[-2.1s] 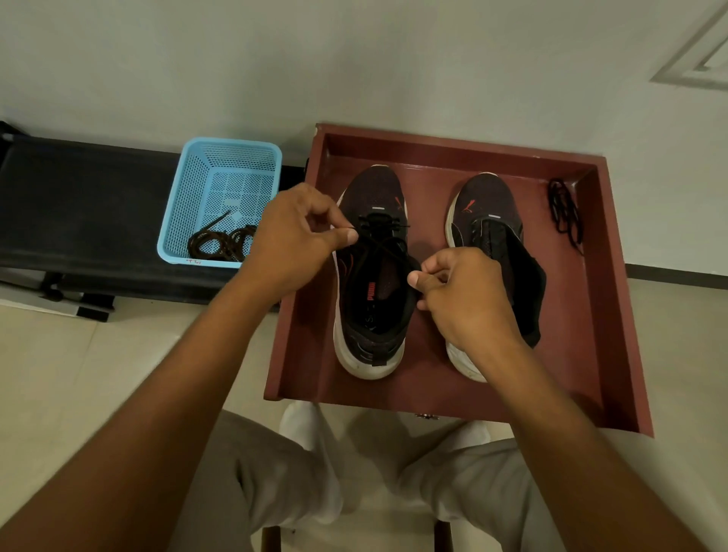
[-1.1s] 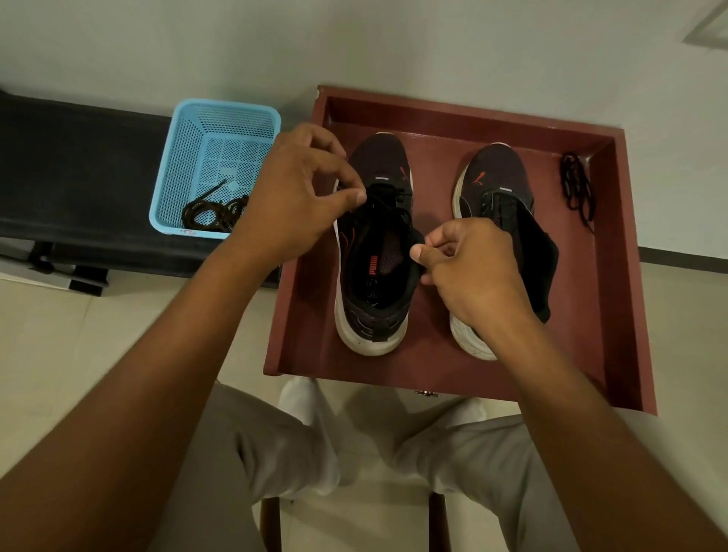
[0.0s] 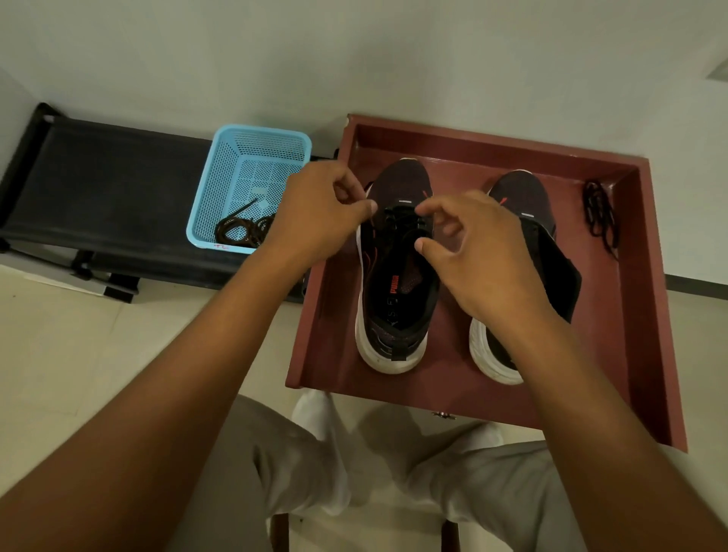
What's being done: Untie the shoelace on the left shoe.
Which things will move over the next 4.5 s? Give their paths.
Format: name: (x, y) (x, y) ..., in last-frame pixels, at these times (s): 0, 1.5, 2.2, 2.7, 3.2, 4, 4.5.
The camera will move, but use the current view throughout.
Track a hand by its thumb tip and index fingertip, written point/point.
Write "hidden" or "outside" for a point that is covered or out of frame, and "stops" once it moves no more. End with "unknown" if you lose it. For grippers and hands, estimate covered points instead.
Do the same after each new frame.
black shoelace: (392, 219) (387, 223) (382, 235) (392, 216) (434, 225) (407, 221) (407, 221)
left hand: (374, 205)/(360, 204) (359, 259)/(365, 272) (362, 258)/(362, 271) (363, 259)/(365, 271) (362, 260)/(362, 274) (390, 256)/(366, 262) (374, 264)/(354, 257)
right hand: (416, 243)/(416, 212) (389, 236)/(389, 238) (378, 244)/(379, 242) (383, 244)/(377, 229) (455, 186)/(451, 187) (415, 256)/(438, 265) (433, 247)/(439, 274)

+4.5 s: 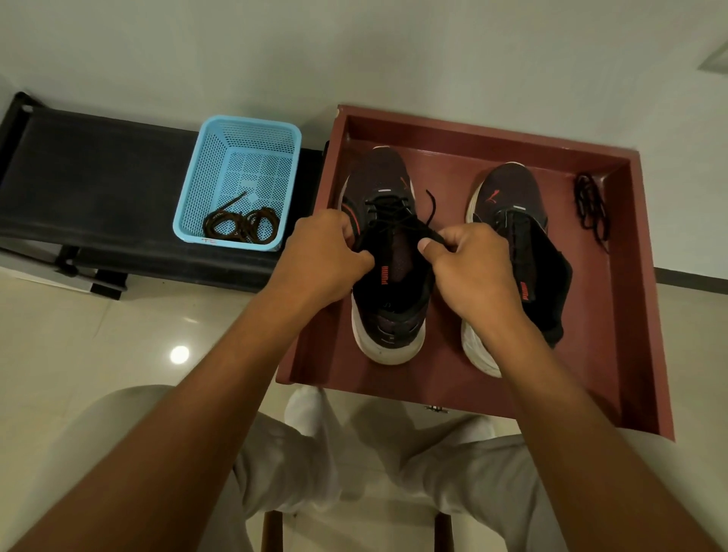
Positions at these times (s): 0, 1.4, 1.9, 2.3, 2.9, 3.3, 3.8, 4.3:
black shoelace: (392, 211) (408, 217) (386, 199) (402, 207) (382, 182) (378, 190) (393, 202) (408, 203)
left hand: (365, 257)/(345, 250) (418, 231)/(420, 213) (376, 187)/(377, 169) (412, 216)/(412, 209) (372, 178)/(355, 182) (363, 243)/(360, 255) stops
right hand: (425, 239)/(431, 267) (428, 238)/(438, 266) (427, 238)/(431, 267) (426, 239)/(431, 266) (424, 238)/(422, 259) (417, 235)/(419, 211) (384, 229)/(386, 217) (444, 190)/(435, 196)

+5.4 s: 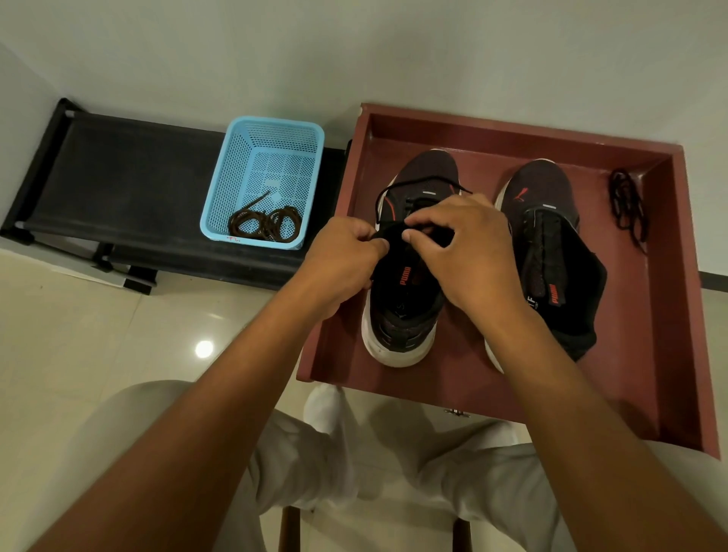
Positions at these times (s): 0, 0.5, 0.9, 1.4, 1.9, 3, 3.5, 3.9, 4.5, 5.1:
black shoelace: (419, 200) (438, 199) (444, 194) (421, 192) (421, 192) (413, 186) (441, 195) (414, 185) (431, 190) (387, 182)
left hand: (384, 241)/(385, 256) (384, 242)/(384, 256) (383, 243)/(383, 256) (395, 245)/(380, 247) (405, 231)/(387, 204) (403, 198)/(412, 166) (426, 212)/(425, 207) (412, 202)/(410, 186) (423, 196)/(426, 197) (369, 158)/(350, 127)
right hand: (406, 229)/(405, 220) (470, 182)/(466, 188) (495, 181)/(502, 158) (441, 229)/(445, 249) (453, 232)/(461, 261) (451, 232)/(450, 261) (451, 232)/(457, 260) (449, 232)/(448, 261) (450, 233)/(447, 261) (447, 231)/(442, 257)

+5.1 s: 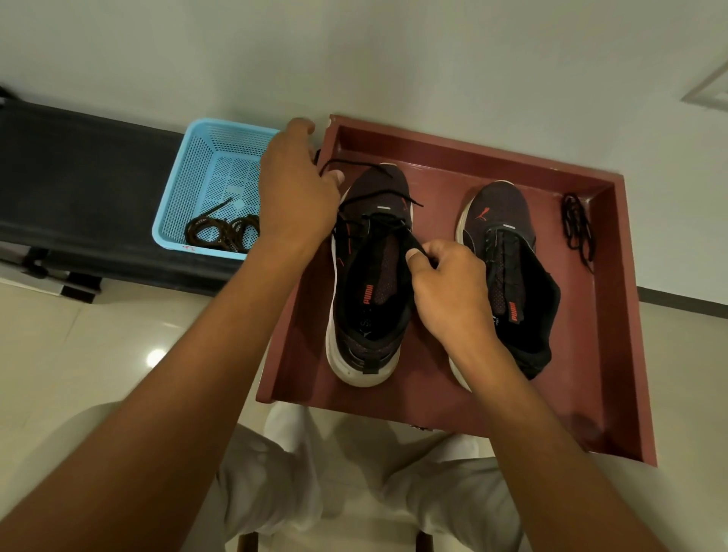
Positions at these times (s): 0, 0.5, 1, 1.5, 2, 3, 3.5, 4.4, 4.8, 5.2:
black shoelace: (355, 196) (365, 198) (357, 199) (353, 209) (359, 207) (358, 216) (404, 210) (410, 204) (417, 209) (416, 190)
left hand: (338, 171)/(318, 139) (355, 250)/(352, 255) (345, 250)/(352, 256) (347, 250)/(354, 256) (346, 249)/(351, 259) (349, 248)/(353, 258) (348, 249)/(351, 256) (347, 249)/(351, 258) (352, 249)/(350, 258) (377, 222)/(367, 210)
right hand: (414, 248)/(408, 274) (406, 245)/(411, 236) (387, 253)/(366, 217) (360, 235)/(365, 225) (377, 223)/(372, 230) (362, 235)/(364, 238) (444, 185)/(434, 190) (430, 177)/(424, 183) (450, 184)/(460, 165) (392, 239)/(411, 255)

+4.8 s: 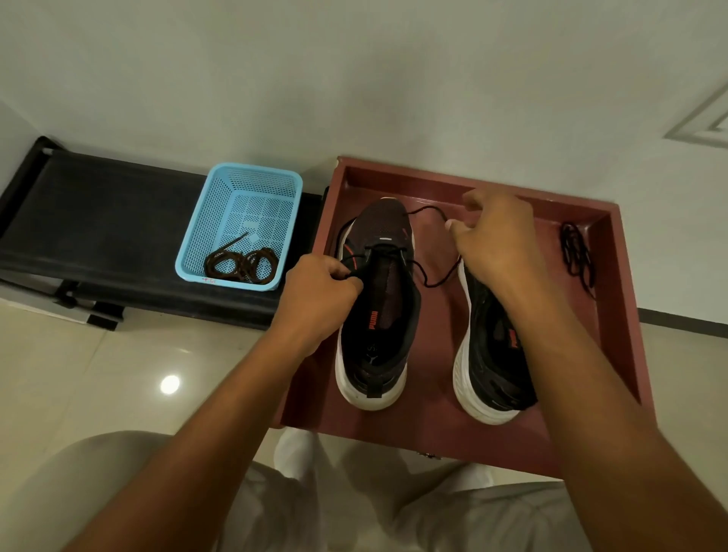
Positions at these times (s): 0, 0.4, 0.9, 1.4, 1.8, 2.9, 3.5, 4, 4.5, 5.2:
black shoelace: (419, 241) (417, 225) (415, 225) (412, 228) (378, 235) (375, 242) (393, 242) (400, 249) (376, 235) (337, 230)
left hand: (358, 280)/(357, 288) (381, 255)/(371, 244) (393, 265)/(399, 245) (393, 250)/(395, 251) (359, 225)/(358, 220) (371, 226)/(375, 208) (377, 233)/(380, 235) (402, 255)/(405, 237) (371, 216)/(374, 218) (383, 272)/(364, 272)
right hand: (449, 218)/(458, 200) (395, 270)/(413, 285) (421, 267)/(411, 283) (421, 267)/(412, 285) (421, 265)/(411, 282) (418, 267)/(408, 280) (419, 267)/(410, 281) (418, 267)/(413, 285) (419, 267)/(411, 284) (392, 264)/(397, 243)

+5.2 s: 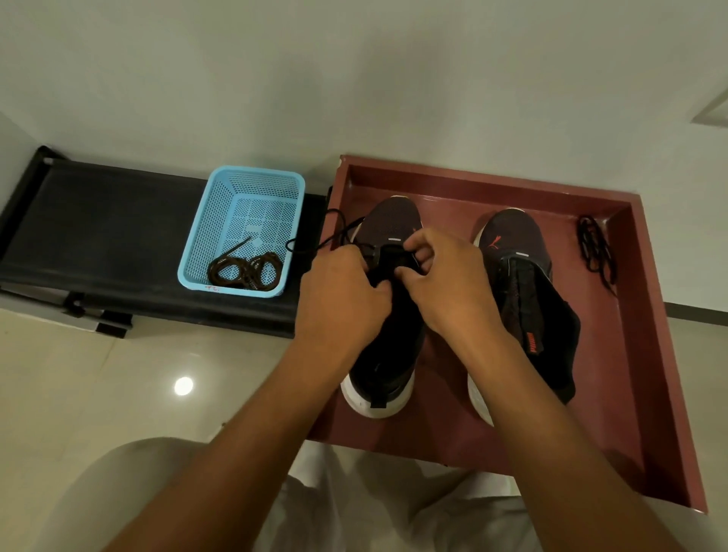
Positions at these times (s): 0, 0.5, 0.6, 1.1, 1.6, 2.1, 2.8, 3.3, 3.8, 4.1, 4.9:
black shoelace: (341, 231) (341, 231) (341, 231) (345, 235) (381, 240) (349, 236) (345, 237) (377, 241) (346, 237) (380, 241) (391, 241)
left hand: (390, 276)/(371, 276) (357, 278)/(365, 281) (357, 277)/(362, 282) (360, 278)/(367, 283) (357, 277)/(363, 280) (359, 277)/(365, 279) (358, 276)/(363, 280) (356, 275)/(360, 280) (359, 274)/(364, 280) (358, 274)/(361, 278) (366, 242)/(367, 246)
right hand: (399, 267)/(405, 244) (413, 267)/(392, 247) (406, 263)/(385, 249) (381, 252)/(381, 258) (451, 226)/(437, 227) (390, 247)/(389, 250) (385, 256)/(383, 244) (448, 224)/(437, 231) (384, 254)/(385, 255) (436, 226)/(426, 235) (401, 259)/(421, 257)

